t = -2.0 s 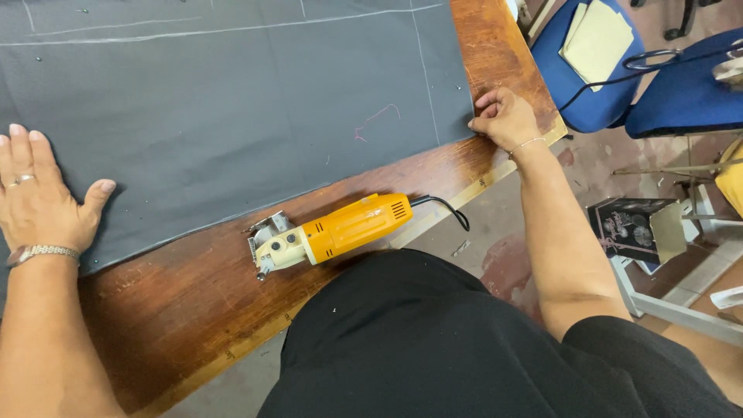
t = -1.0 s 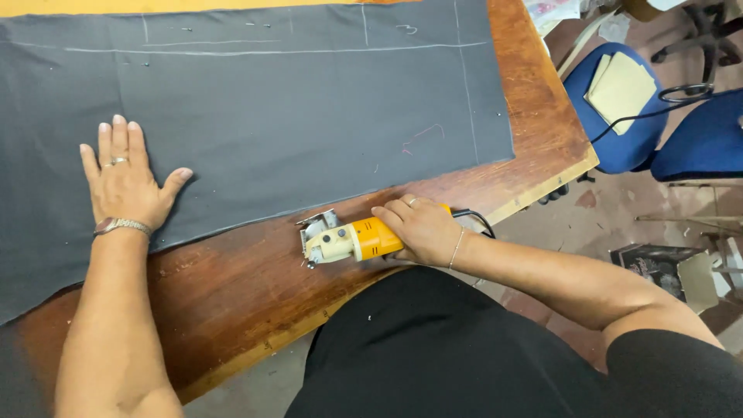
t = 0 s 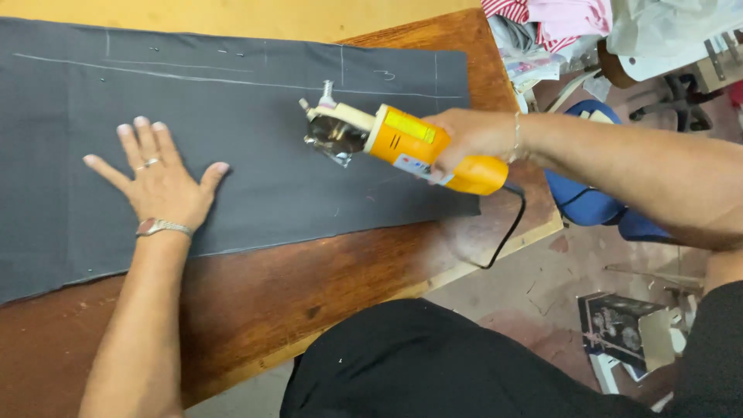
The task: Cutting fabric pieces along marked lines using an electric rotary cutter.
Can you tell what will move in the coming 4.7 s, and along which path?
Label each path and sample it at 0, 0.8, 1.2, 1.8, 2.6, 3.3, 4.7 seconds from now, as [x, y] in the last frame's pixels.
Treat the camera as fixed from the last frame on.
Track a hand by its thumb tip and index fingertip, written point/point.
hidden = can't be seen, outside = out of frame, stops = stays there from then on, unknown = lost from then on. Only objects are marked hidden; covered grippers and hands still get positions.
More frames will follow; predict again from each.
yellow electric rotary cutter: [404, 142] [551, 114] [553, 102] [559, 94] [557, 97] [548, 89] [522, 82]
left hand: [224, 161]/[156, 124] [439, 168]/[422, 113] [466, 163]/[455, 106] [467, 162]/[454, 106] [461, 160]/[443, 115] [460, 173]/[450, 126] [460, 175]/[452, 131]
right hand: [436, 182]/[409, 159] [573, 134]/[553, 108] [570, 117]/[552, 95] [576, 112]/[548, 85] [578, 113]/[563, 92] [567, 106]/[554, 87] [544, 102]/[520, 78]

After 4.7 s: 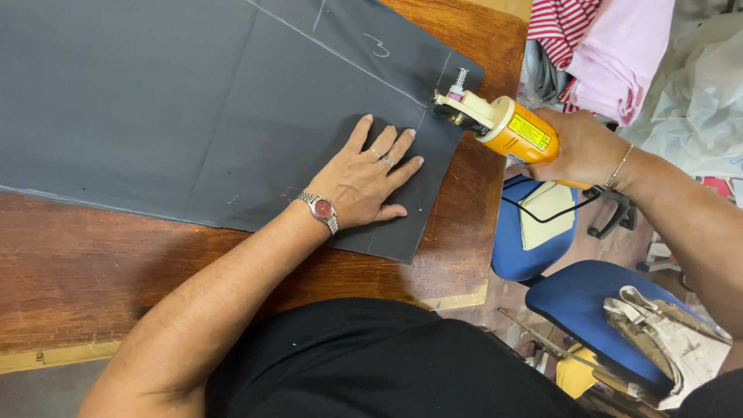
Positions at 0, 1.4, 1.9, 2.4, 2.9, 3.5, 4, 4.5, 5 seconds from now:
yellow electric rotary cutter: [519, 132] [476, 102] [463, 91] [443, 75] [426, 61] [396, 43] [370, 24] [346, 10] outside
left hand: [406, 215]/[420, 160] [395, 218]/[409, 168] [280, 178]/[288, 97] [279, 177]/[285, 95] [277, 178]/[285, 96] [273, 178]/[283, 97] [267, 178]/[278, 97] [265, 176]/[275, 95] [262, 174]/[274, 95]
right hand: [530, 175]/[521, 133] [481, 147]/[481, 96] [469, 138]/[466, 90] [451, 122]/[448, 77] [434, 109]/[431, 65] [401, 94]/[403, 46] [369, 77]/[376, 25] [346, 62]/[354, 10] [315, 46]/outside

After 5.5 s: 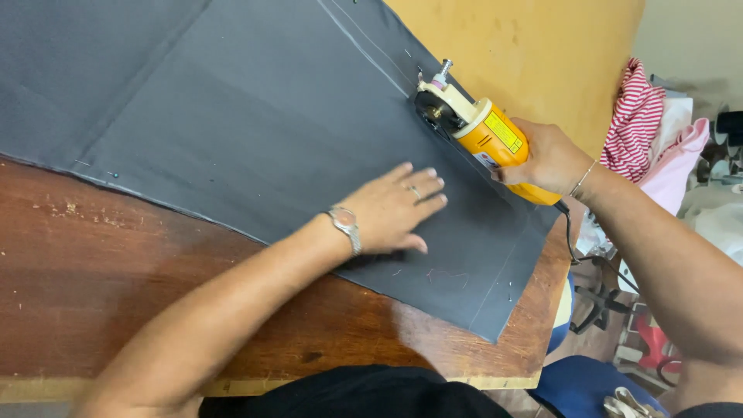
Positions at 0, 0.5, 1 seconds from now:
yellow electric rotary cutter: [492, 137] [487, 134] [479, 124]
left hand: [426, 250]/[445, 197] [338, 192]/[354, 114] [336, 192]/[354, 113]
right hand: [488, 178]/[492, 140] [490, 172]/[485, 137] [482, 162]/[479, 130]

